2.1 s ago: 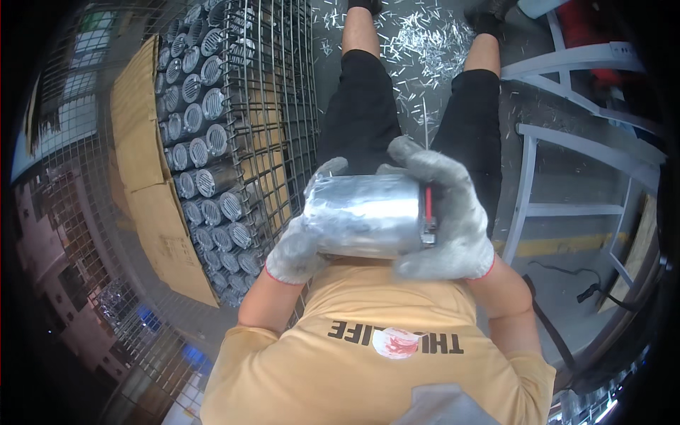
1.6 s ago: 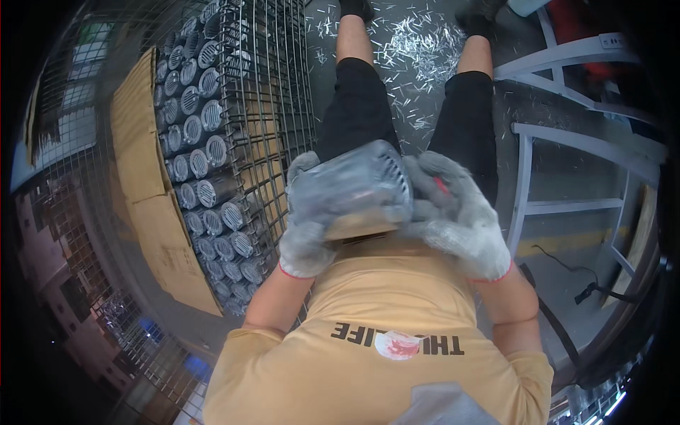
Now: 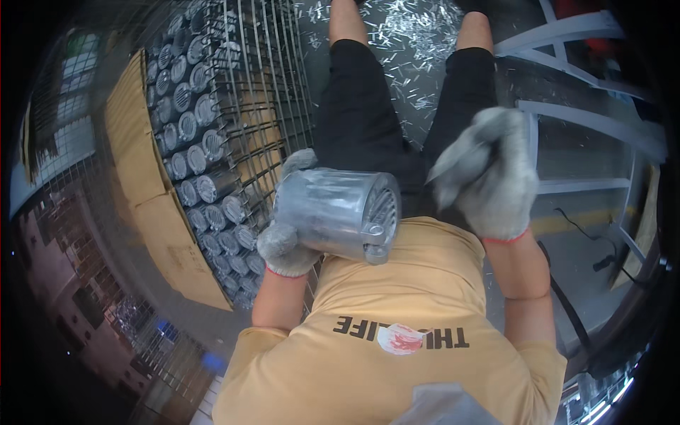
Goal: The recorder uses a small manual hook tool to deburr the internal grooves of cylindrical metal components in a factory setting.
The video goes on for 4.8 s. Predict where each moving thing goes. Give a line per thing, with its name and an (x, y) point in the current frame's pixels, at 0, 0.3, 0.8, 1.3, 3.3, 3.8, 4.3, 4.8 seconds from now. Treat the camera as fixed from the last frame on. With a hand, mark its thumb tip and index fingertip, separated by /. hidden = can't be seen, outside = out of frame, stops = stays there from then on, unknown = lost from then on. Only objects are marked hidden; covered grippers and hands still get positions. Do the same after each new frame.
slotted metal cylinder: (338, 214) (335, 209) (327, 203) (336, 195) hidden hidden hidden hidden
slotted metal cylinder: hidden hidden hidden hidden (257, 225) (229, 241) (394, 133) (357, 194)
thin red-handled deburring tool: (467, 178) (463, 199) (469, 198) (452, 196) hidden hidden hidden (425, 155)
left hand: (287, 230)/(313, 154) (278, 227)/(310, 150) (261, 223)/(304, 150) (271, 212)/(313, 140) (268, 218)/(239, 219) (241, 243)/(210, 242) (391, 245)/(337, 234) (305, 195)/(330, 153)
right hand: (475, 174)/(465, 154) (495, 185)/(471, 175) (507, 190)/(473, 182) (469, 201)/(442, 196) unknown

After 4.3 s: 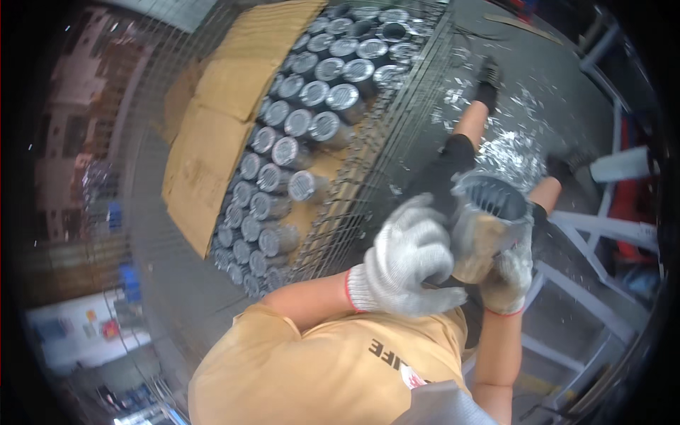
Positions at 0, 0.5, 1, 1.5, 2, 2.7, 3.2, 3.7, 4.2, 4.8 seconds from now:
slotted metal cylinder: (489, 225) (434, 247) (417, 267) (416, 281) (425, 277) (422, 273) (420, 268) (417, 260) (418, 253) (401, 219)
thin red-handled deburring tool: hidden (491, 250) (506, 292) (494, 316) (503, 289) (501, 288) (495, 287) (512, 278) (491, 302) (492, 262)
left hand: (451, 291)/(433, 261) (404, 222)/(422, 207) (379, 220)/(419, 224) (393, 221)/(425, 242) (400, 234)/(426, 239) (389, 222)/(428, 238) (394, 228)/(423, 225) (389, 222)/(417, 217) (386, 216)/(417, 214) (372, 189)/(433, 196)
right hand: (493, 262)/(499, 208) (487, 251)/(479, 235) (512, 315)/(503, 289) (484, 341)/(484, 306) (500, 291)/(496, 287) (500, 299)/(495, 281) (502, 283)/(489, 273) (531, 265)/(525, 268) (498, 303)/(489, 296) (489, 277)/(494, 254)

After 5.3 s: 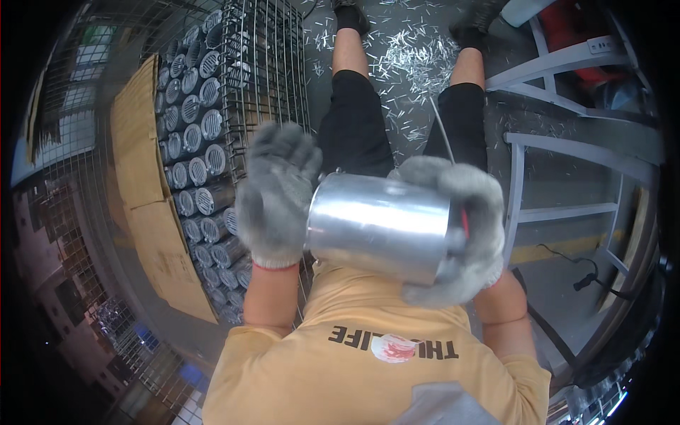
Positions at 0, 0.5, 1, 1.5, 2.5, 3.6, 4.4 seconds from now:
slotted metal cylinder: (379, 227) (334, 225) (342, 231) (347, 238) (341, 245) (335, 236) (335, 233)
thin red-handled deburring tool: (452, 163) (465, 176) (448, 227) (436, 234) (457, 199) (418, 209) (436, 222)
left hand: (223, 212)/(274, 130) (266, 214)/(324, 181) (281, 205)/(341, 201) (293, 204)/(343, 206) (269, 225)/(339, 205) (267, 207)/(331, 197) (261, 204)/(319, 195)
right hand: (399, 266)/(419, 191) (487, 205)/(462, 173) (456, 237)/(437, 220) (424, 249)/(418, 219) (469, 176)/(470, 177) (452, 168)/(422, 186) (430, 234)/(416, 211)

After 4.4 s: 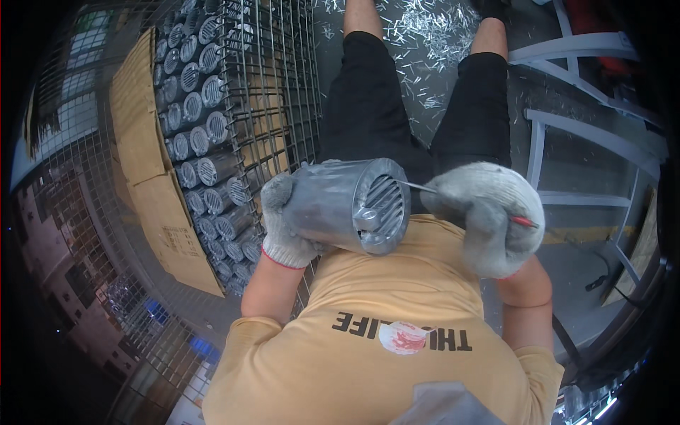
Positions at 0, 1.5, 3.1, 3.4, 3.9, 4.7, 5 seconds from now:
slotted metal cylinder: (346, 205) (343, 201) (349, 197) (340, 196) (339, 194) (375, 112) outside
thin red-handled deburring tool: (464, 202) (450, 185) (423, 228) (448, 183) (443, 204) (439, 52) hidden
left hand: (265, 173)/(329, 163) (265, 179)/(327, 167) (283, 182)/(332, 155) (250, 189)/(318, 155) (257, 186)/(318, 150) (282, 87)/(390, 57) (233, 54)/(251, 33)
right hand: (455, 215)/(443, 188) (446, 175)/(439, 173) (431, 231)/(415, 212) (476, 172)/(455, 180) (439, 195)/(423, 196) (371, 173)/(392, 34) unknown

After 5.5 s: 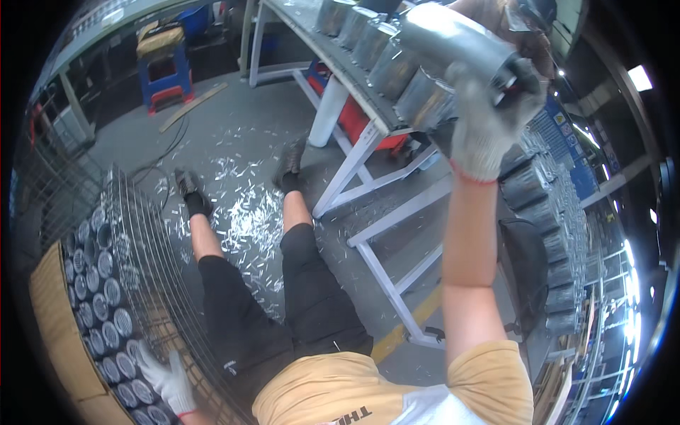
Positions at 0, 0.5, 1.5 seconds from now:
slotted metal cylinder: (459, 50) (459, 64) hidden
left hand: (167, 356)/(137, 341) (169, 348)/(138, 333) (199, 408)/(167, 408)
right hand: (448, 71)/(507, 55) (463, 66)/(482, 64) (276, 247)/(265, 222)

